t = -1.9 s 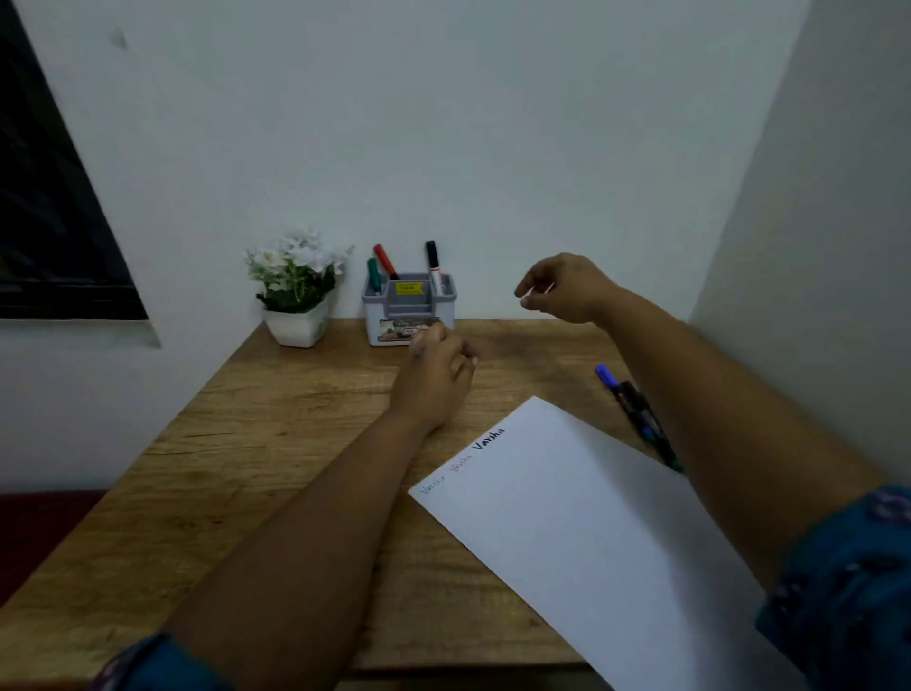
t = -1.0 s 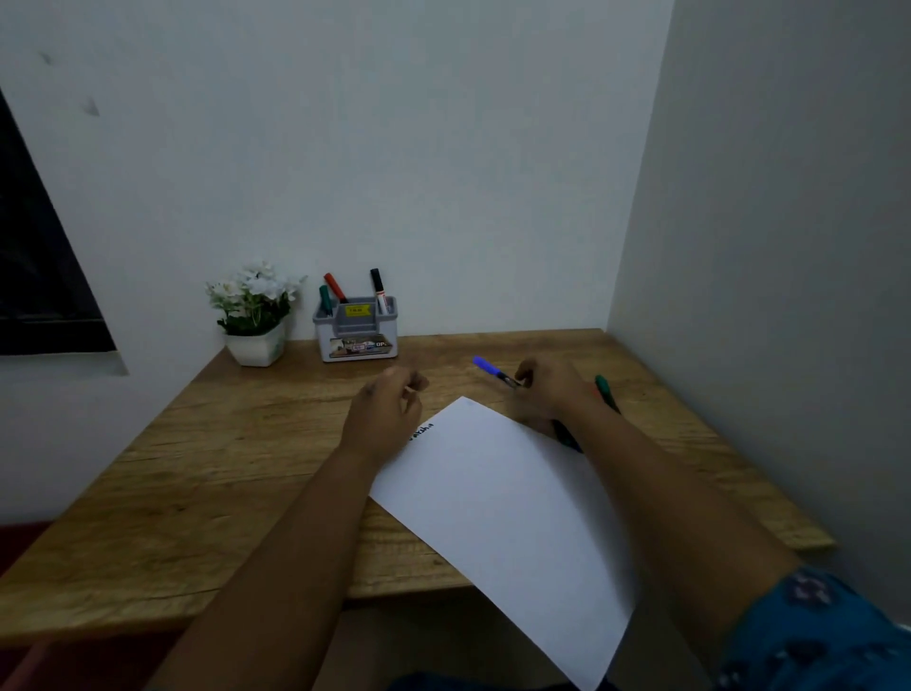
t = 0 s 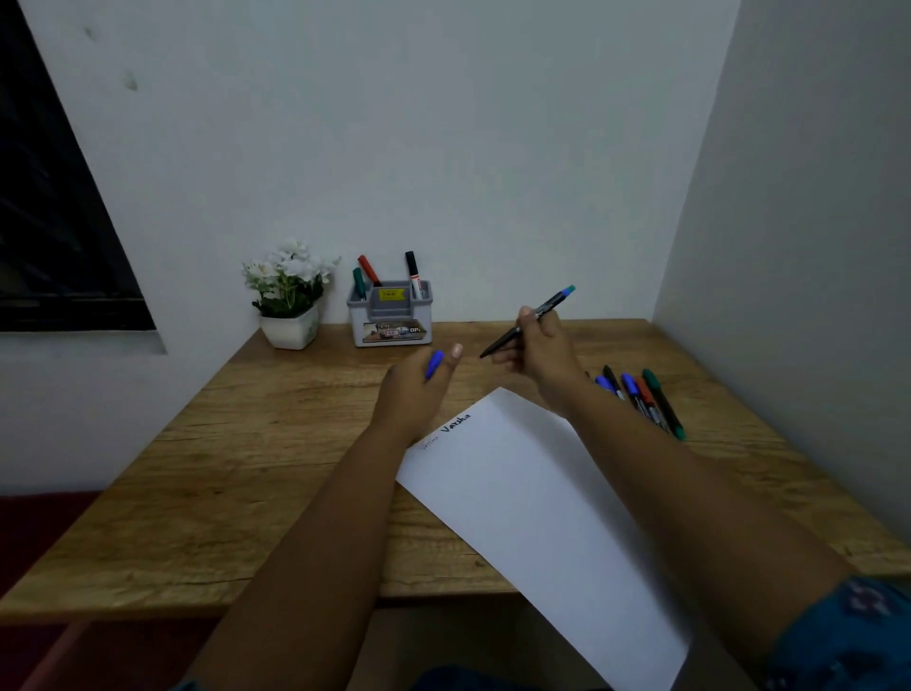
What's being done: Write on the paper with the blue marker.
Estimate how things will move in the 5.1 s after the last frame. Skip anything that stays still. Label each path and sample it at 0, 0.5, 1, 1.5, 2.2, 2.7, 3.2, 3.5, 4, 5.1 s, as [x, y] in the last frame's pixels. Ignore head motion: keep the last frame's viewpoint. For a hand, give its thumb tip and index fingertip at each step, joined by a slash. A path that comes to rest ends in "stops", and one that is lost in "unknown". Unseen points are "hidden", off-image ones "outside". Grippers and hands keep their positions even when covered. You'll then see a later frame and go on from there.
thin marker with blue cap: [530, 321] [520, 357] [513, 367] [512, 369] [510, 364] [508, 365] [510, 364] [513, 363] [512, 363] [521, 366]
left hand: [457, 350]/[434, 383] [473, 395]/[445, 380] [470, 410]/[448, 397] stops
right hand: [522, 309]/[519, 323] [487, 381]/[486, 379] [486, 399]/[479, 400] [481, 400]/[478, 401] [481, 397]/[478, 400] [480, 398]/[476, 400] [482, 401]/[479, 401] [485, 397]/[481, 398] [485, 399]/[480, 399] [483, 387]/[484, 386]

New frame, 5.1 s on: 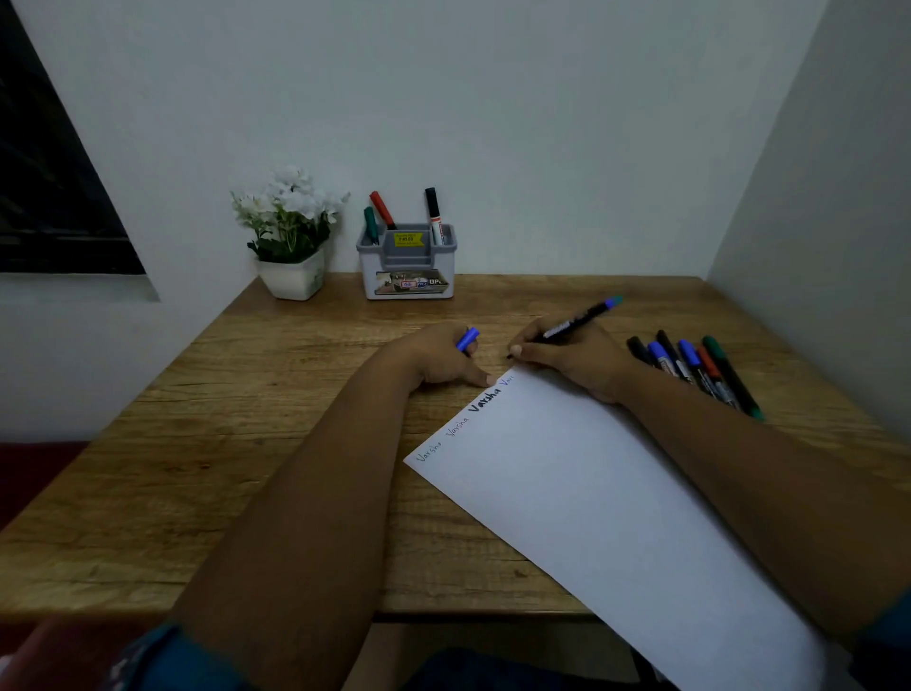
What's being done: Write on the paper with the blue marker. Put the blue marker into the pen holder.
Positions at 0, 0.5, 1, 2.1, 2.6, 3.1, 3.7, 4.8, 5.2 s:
thin marker with blue cap: [565, 328] [558, 325] [572, 315] [564, 294] [575, 297] [567, 298] [537, 307] [456, 289] [424, 223]
left hand: [499, 380]/[478, 356] [498, 380]/[478, 357] [500, 379]/[478, 356] [499, 378]/[479, 353] [493, 310]/[495, 315] [493, 293]/[500, 298] [527, 304]/[523, 303] [451, 284]/[423, 277] [327, 251]/[346, 267]
right hand: [517, 352]/[518, 350] [522, 360]/[517, 363] [529, 347]/[523, 350] [522, 314]/[530, 320] [556, 288]/[547, 304] [559, 284]/[541, 300] [565, 281]/[541, 292] [481, 293]/[471, 281] [430, 234]/[420, 153]

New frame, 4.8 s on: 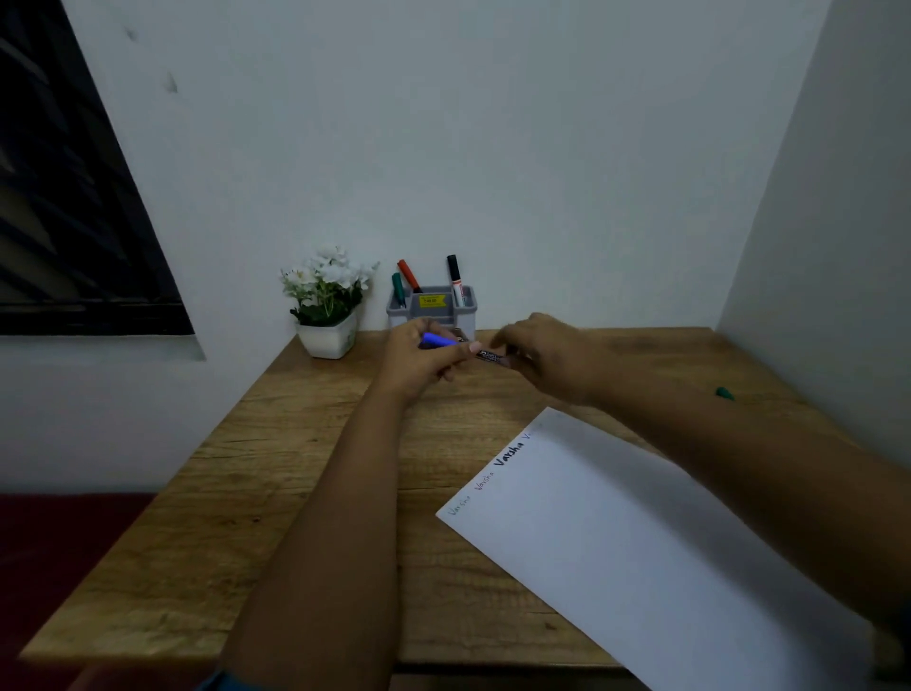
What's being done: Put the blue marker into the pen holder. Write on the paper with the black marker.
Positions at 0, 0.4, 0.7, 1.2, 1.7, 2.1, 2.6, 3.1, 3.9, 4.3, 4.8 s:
thin marker with blue cap: [480, 352] [450, 292] [415, 283] [409, 288] [414, 296] stops
thin black marker with green end: [661, 422] [661, 422] [661, 422] [661, 422] [661, 422] [661, 422] [594, 393] [582, 379] [589, 384] [579, 381] [578, 379]
left hand: [475, 347]/[450, 342] [363, 318]/[379, 331] [382, 321]/[395, 346] [405, 316]/[408, 338] [452, 323]/[453, 337] [522, 393]/[545, 379] [563, 386]/[573, 366] [530, 392]/[506, 396] [531, 415]/[513, 398] stops
right hand: [502, 353]/[493, 343] [455, 300]/[446, 233] [426, 282]/[404, 245] [414, 312]/[394, 264] [492, 302]/[472, 284] [662, 396]/[666, 394] [588, 385]/[577, 378] [573, 369]/[533, 352] [552, 409]/[544, 404] [544, 410]/[537, 411] [545, 405]/[540, 408]

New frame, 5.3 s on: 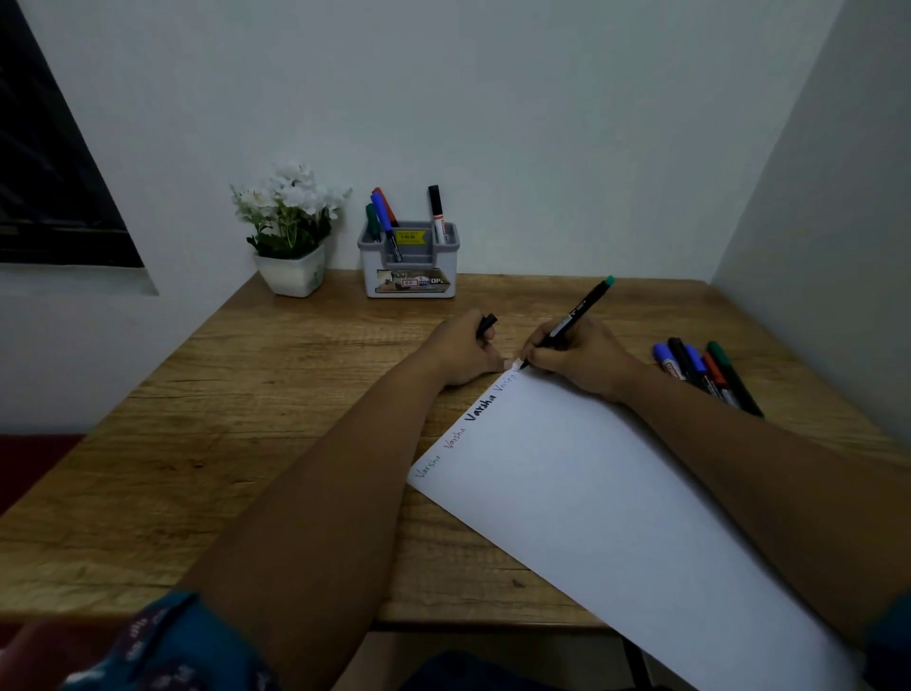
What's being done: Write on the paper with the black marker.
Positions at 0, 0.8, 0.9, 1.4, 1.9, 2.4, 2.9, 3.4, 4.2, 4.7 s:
thin black marker with green end: [569, 321] [572, 317] [573, 316] [572, 316] [574, 314] [575, 314] [588, 305] [594, 286] [558, 290] [422, 280]
left hand: [514, 364]/[495, 341] [512, 362]/[496, 341] [514, 364]/[496, 341] [512, 365]/[496, 341] [511, 364]/[495, 341] [507, 363]/[509, 348] [509, 365]/[510, 349] [517, 352]/[503, 343] [526, 303]/[524, 303] [422, 269]/[417, 275]
right hand: [530, 355]/[524, 356] [532, 351]/[528, 354] [534, 352]/[530, 354] [533, 348]/[529, 351] [537, 347]/[533, 350] [536, 345]/[532, 349] [547, 332]/[544, 339] [566, 282]/[552, 298] [515, 303]/[512, 303] [432, 284]/[426, 284]

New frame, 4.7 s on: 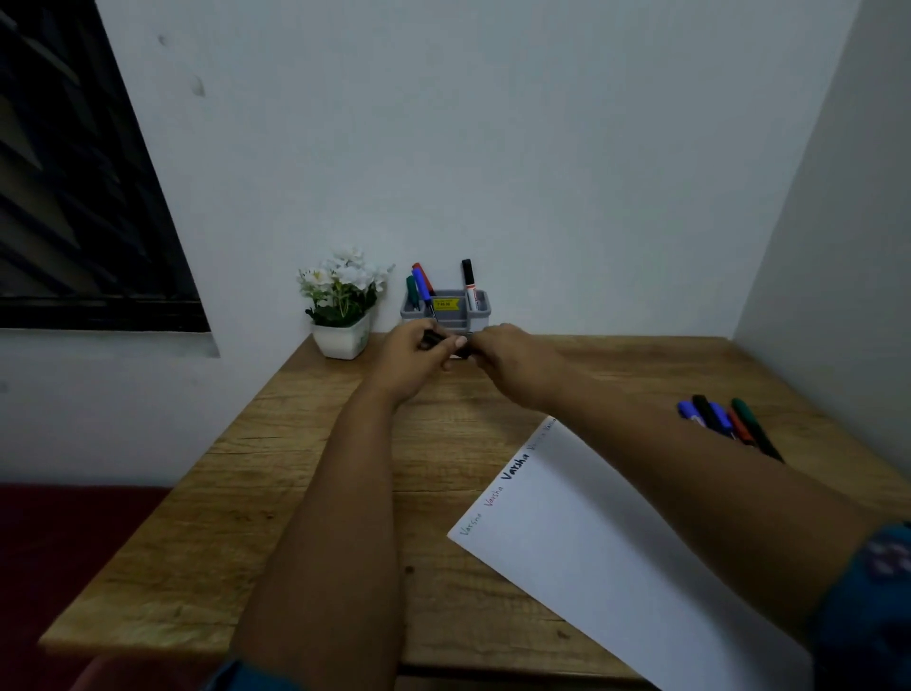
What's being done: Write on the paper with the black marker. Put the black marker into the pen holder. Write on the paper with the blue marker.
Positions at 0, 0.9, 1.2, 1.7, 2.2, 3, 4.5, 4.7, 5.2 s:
thin black marker with green end: [463, 348] [415, 260] [407, 290] stops
thick marker with blue cap: [692, 415] [692, 415] [692, 415] [692, 415] [692, 415] [563, 393] [527, 467] [527, 469] [531, 458]
left hand: [462, 338]/[457, 342] [366, 330]/[383, 340] [377, 328]/[395, 345] [407, 326]/[418, 345] [550, 380]/[557, 371] [570, 407]/[560, 400] [466, 507]/[470, 458] stops
right hand: [471, 350]/[465, 349] [415, 267]/[413, 224] [413, 284]/[406, 261] [470, 280]/[446, 259] [690, 398]/[682, 398] [571, 404]/[577, 402] [487, 525]/[474, 516] [485, 528]/[476, 519] [489, 516]/[485, 510]

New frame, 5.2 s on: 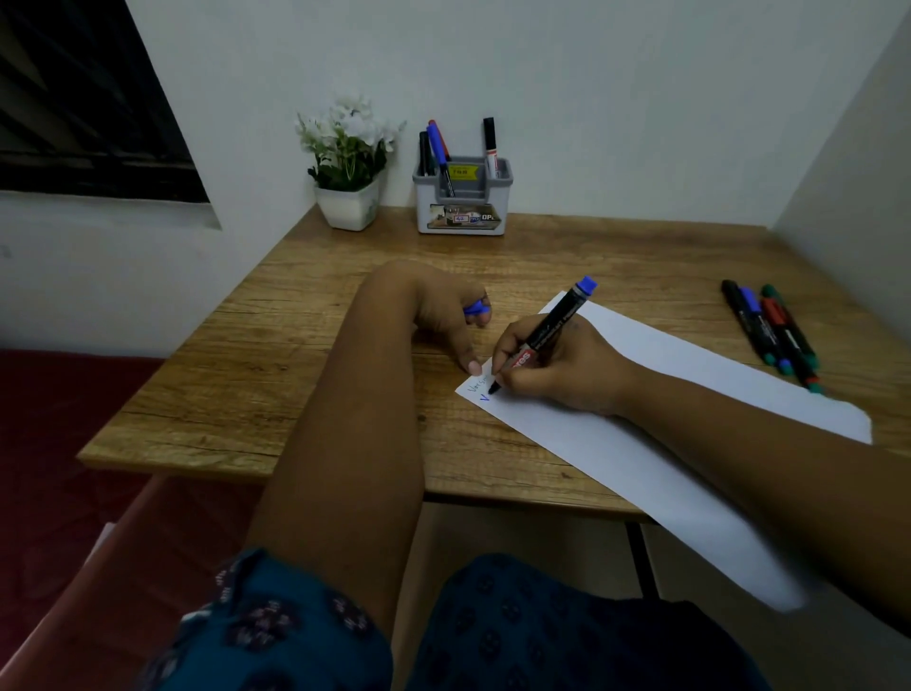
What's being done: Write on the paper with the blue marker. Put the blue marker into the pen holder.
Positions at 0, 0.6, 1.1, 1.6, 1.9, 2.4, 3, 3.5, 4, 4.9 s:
thick marker with blue cap: [544, 333] [550, 313] [539, 326] [544, 323] [543, 324] [542, 321] [545, 319] [608, 270] [577, 274] [480, 234]
left hand: [477, 369]/[484, 328] [479, 367]/[485, 327] [477, 369]/[484, 329] [478, 368]/[484, 329] [479, 369]/[487, 329] [478, 369]/[487, 328] [476, 367]/[485, 328] [511, 291]/[513, 289] [556, 263]/[543, 282] [489, 228]/[485, 239]
right hand: [501, 376]/[497, 370] [495, 349]/[503, 351] [493, 365]/[491, 365] [498, 362]/[496, 360] [499, 364]/[496, 364] [502, 364]/[500, 362] [505, 363]/[502, 362] [574, 264]/[571, 257] [557, 275]/[555, 264] [497, 235]/[482, 219]

